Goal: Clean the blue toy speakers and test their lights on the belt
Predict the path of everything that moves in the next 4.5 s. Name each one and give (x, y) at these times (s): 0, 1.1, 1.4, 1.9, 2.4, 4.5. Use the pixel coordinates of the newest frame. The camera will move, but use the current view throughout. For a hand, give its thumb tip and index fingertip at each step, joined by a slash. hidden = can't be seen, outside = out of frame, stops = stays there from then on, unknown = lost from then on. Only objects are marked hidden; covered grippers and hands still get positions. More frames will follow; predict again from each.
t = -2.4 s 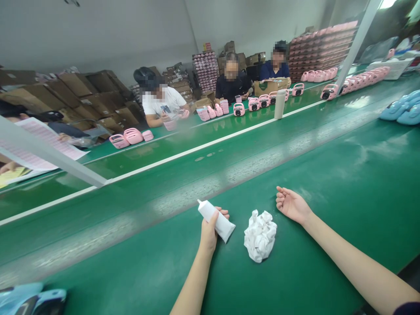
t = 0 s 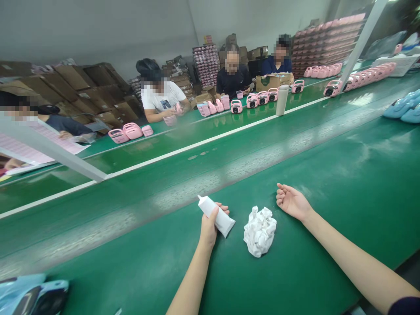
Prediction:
white squeeze tube: (217, 216) (217, 216) (216, 219) (214, 224) stops
left hand: (219, 206)/(219, 205) (219, 206)/(220, 205) (217, 211)/(219, 209) (215, 214)/(219, 212) (216, 214)/(220, 213) (218, 216)/(221, 217)

